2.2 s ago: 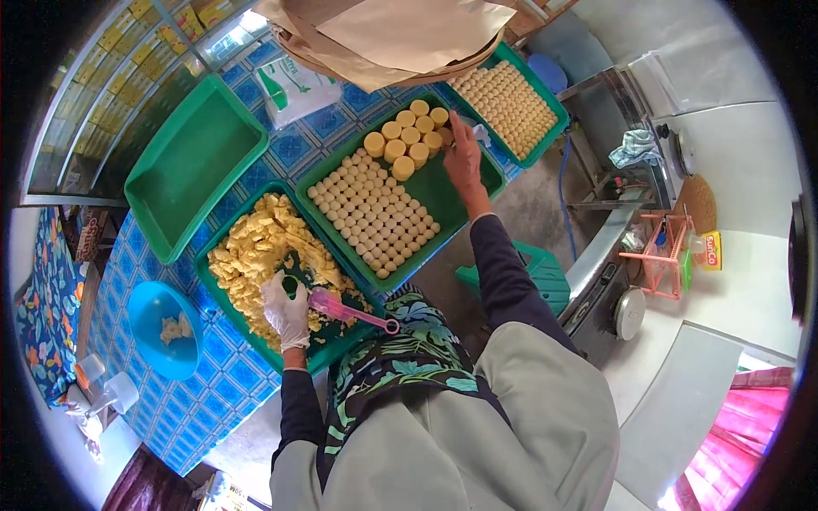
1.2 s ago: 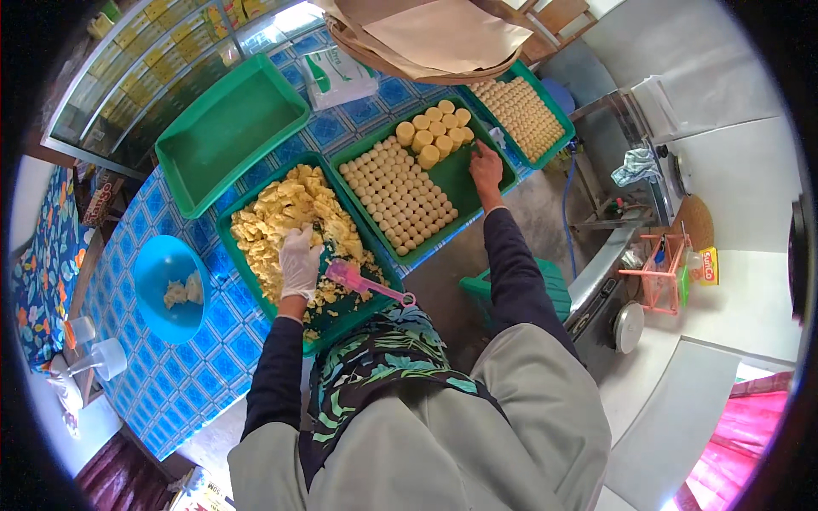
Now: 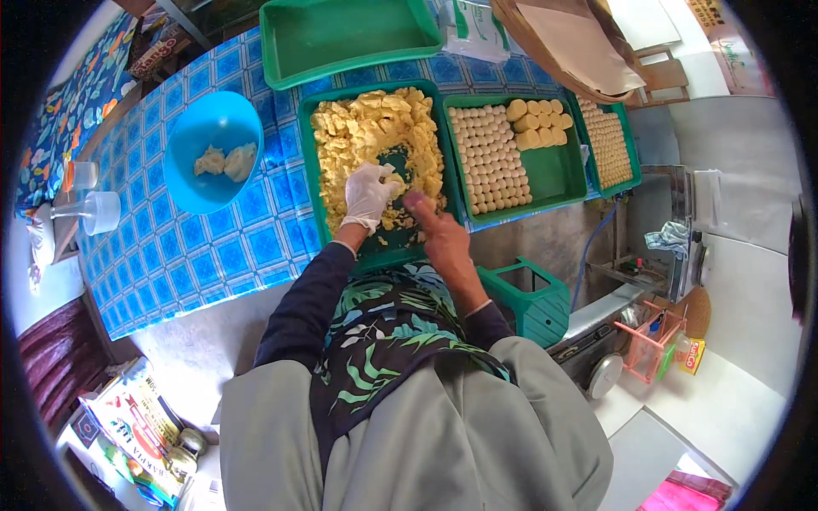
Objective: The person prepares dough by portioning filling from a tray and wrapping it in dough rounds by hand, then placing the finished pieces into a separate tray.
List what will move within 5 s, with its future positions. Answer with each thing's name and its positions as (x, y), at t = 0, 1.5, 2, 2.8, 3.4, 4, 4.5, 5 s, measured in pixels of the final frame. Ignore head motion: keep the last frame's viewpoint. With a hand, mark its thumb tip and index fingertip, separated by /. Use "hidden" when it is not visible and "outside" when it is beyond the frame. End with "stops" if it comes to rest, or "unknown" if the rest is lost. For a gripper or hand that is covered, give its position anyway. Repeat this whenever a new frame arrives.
pink plastic scoop: (421, 207) (393, 197) (412, 215) (462, 225) (462, 225) (462, 225) (428, 214) (401, 213)
small green ring mold: (392, 184) (382, 184) (393, 187) (366, 219) (375, 220) (374, 219) (382, 222) (376, 217)
round yellow filling disc: hidden hidden (392, 188) (387, 191) (555, 160) (557, 135) stops
left hand: (399, 184)/(390, 169) (390, 199)/(382, 160) (390, 198)/(397, 166) (377, 225)/(369, 203) (382, 229)/(371, 208) (384, 228)/(373, 209) (388, 235)/(378, 210) (384, 231)/(370, 212)
right hand: (430, 234)/(417, 204) (392, 195)/(388, 182) (412, 218)/(410, 205) (388, 203)/(396, 186) (546, 156)/(557, 160) (572, 154)/(579, 144) (439, 235)/(435, 221) (416, 218)/(417, 216)

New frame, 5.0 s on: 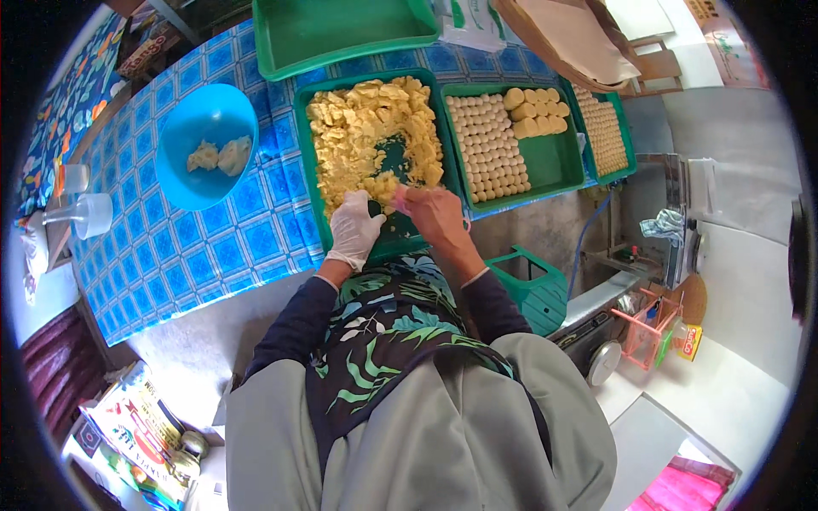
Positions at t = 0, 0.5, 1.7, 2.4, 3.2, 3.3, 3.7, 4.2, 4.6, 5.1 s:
pink plastic scoop: (404, 202) (394, 196) (403, 190) (419, 203) (382, 191) (380, 193) (418, 211) (400, 196) (379, 204) (392, 211)
small green ring mold: (373, 208) (366, 210) (374, 190) (383, 208) (369, 202) (366, 201) (381, 190) (377, 191) (367, 204) (375, 195)
left hand: (382, 222)/(367, 203) (374, 217)/(349, 196) (379, 197)/(369, 183) (393, 216)/(385, 204) (378, 206)/(367, 187) (374, 206)/(366, 185) (372, 206)/(369, 177) (383, 202)/(374, 182) (371, 211)/(361, 182) (376, 212)/(365, 179)
right hand: (415, 207)/(416, 206) (403, 201)/(409, 196) (419, 212)/(410, 178) (416, 205)/(412, 202) (395, 211)/(376, 181) (392, 209)/(373, 180) (413, 215)/(408, 197) (415, 209)/(394, 183) (389, 214)/(374, 193) (397, 219)/(385, 201)

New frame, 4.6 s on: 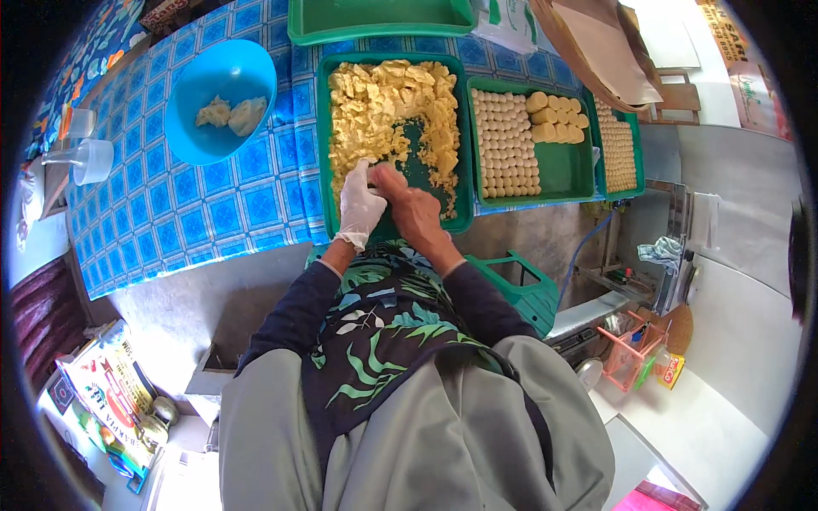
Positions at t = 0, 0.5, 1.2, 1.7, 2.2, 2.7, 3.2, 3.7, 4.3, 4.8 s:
pink plastic scoop: (390, 181) (402, 190) (449, 200) (449, 200) (449, 200) (449, 200) (428, 195) (434, 180) (413, 149) (400, 161)
small green ring mold: (374, 183) (385, 174) (387, 177) (371, 160) (371, 161) (369, 160) (380, 175) (387, 180) (388, 150) (387, 171)
round yellow filling disc: (387, 170) (386, 171) (390, 176) (387, 181) (572, 159) (584, 134) stops
left hand: (378, 190)/(372, 159) (383, 191)/(376, 157) (388, 185)/(388, 163) (377, 165)/(365, 139) (379, 170)/(377, 140) (381, 171)/(375, 145) (389, 187)/(383, 157) (394, 193)/(384, 165) (394, 162)/(371, 130) (387, 172)/(382, 151)
right hand: (396, 195)/(384, 171) (403, 201)/(394, 181) (383, 181)/(401, 175) (386, 194)/(385, 173) (565, 157)/(582, 155) (584, 147)/(598, 134) (437, 210)/(436, 196) (438, 193)/(439, 194) (405, 145)/(413, 144) (407, 191)/(403, 175)

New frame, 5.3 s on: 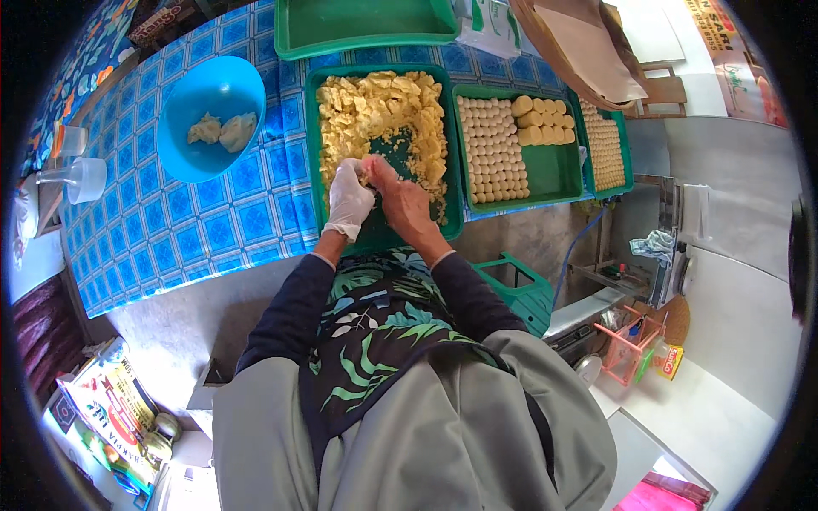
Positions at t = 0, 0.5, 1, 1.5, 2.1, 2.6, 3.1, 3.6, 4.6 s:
pink plastic scoop: (381, 172) (381, 184) (374, 184) (386, 200) (449, 241) (449, 241) (449, 241) (449, 241) (451, 198)
small green ring mold: (366, 180) (366, 181) (364, 177) (373, 173) (377, 177) (371, 184) (356, 198) (353, 199) (380, 184)
round yellow filling disc: hidden hidden hidden (374, 172) (380, 180) (372, 182) (429, 164) (518, 152) (527, 152)
left hand: (371, 183)/(362, 165) (366, 193)/(354, 155) (365, 192)/(354, 155) (368, 192)/(357, 153) (376, 182)/(371, 169) (371, 194)/(367, 176) (363, 203)/(354, 189) (361, 203)/(351, 187) (387, 194)/(377, 170)
right hand: (388, 193)/(380, 166) (393, 201)/(377, 171) (383, 191)/(373, 175) (386, 196)/(378, 178) (377, 180)/(386, 175) (372, 187)/(385, 178) (426, 173)/(441, 151) (528, 160)/(540, 150) (456, 214)/(451, 200)

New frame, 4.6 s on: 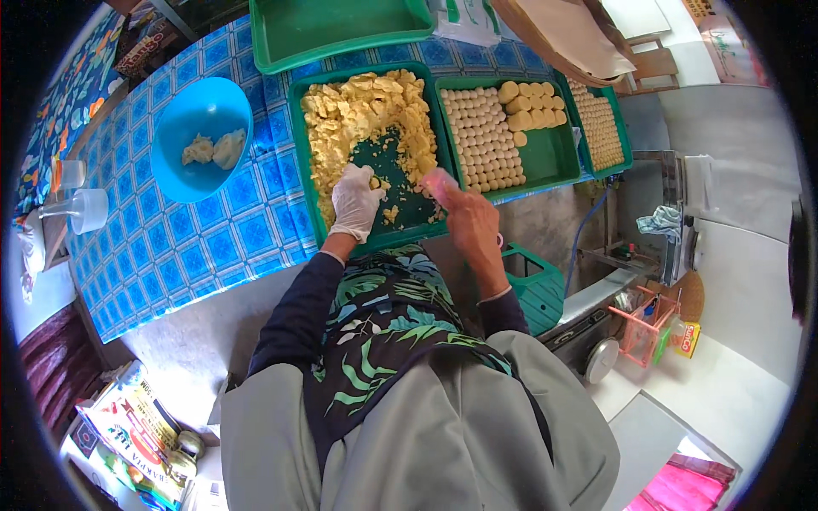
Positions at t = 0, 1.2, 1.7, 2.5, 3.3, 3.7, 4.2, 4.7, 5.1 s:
pink plastic scoop: (444, 190) (411, 165) (407, 174) (382, 173) (405, 191) (441, 196) stops
small green ring mold: (376, 184) (389, 158) (387, 159) (369, 172) (378, 173) (379, 175) (341, 199) (356, 183) (370, 177)
round yellow filling disc: hidden hidden hidden hidden (378, 173) (380, 175) (365, 189) (449, 157) (522, 142)
left hand: (384, 194)/(372, 171) (397, 165)/(384, 148) (389, 172)/(388, 140) (374, 185)/(363, 151) (382, 185)/(384, 158) (381, 182)/(378, 164) (352, 205)/(338, 183) (366, 190)/(354, 168) (378, 185)/(368, 162)
right hand: (454, 208)/(448, 194) (418, 187)/(411, 152) (410, 189)/(397, 166) (393, 195)/(377, 165) (410, 197)/(405, 180) (377, 175)/(392, 171) (370, 188)/(365, 166) (445, 166)/(457, 143) (513, 149)/(536, 131)

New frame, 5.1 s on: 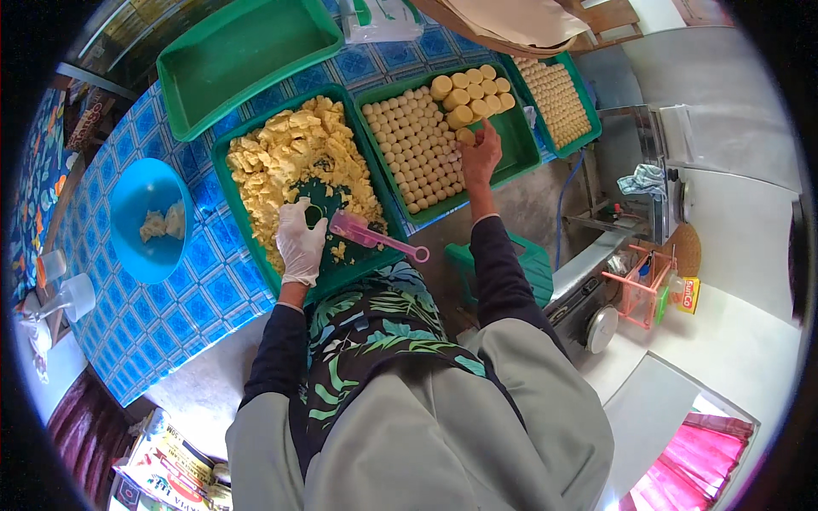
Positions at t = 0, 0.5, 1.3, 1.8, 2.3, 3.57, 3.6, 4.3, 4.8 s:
pink plastic scoop: (368, 234) (368, 234) (347, 216) (317, 221) (328, 233) (339, 220) (338, 219) (347, 224) (347, 224)
small green ring mold: (313, 215) (316, 202) (324, 196) (318, 195) (319, 193) (319, 190) (319, 190) (312, 196) (306, 227)
left hand: (323, 220)/(308, 200) (328, 207)/(311, 186) (329, 206)/(319, 189) (320, 214)/(302, 180) (327, 204)/(323, 197) (322, 196)/(320, 168) (322, 195)/(318, 171) (317, 207)/(304, 185) (316, 233)/(297, 207)
right hand: (461, 144)/(483, 119) (461, 150)/(483, 123) (370, 226)/(355, 202) (333, 216)/(330, 203) (340, 228)/(336, 217) (353, 208)/(348, 195) (347, 207)/(344, 195) (322, 194)/(336, 187) (332, 184)/(338, 163)

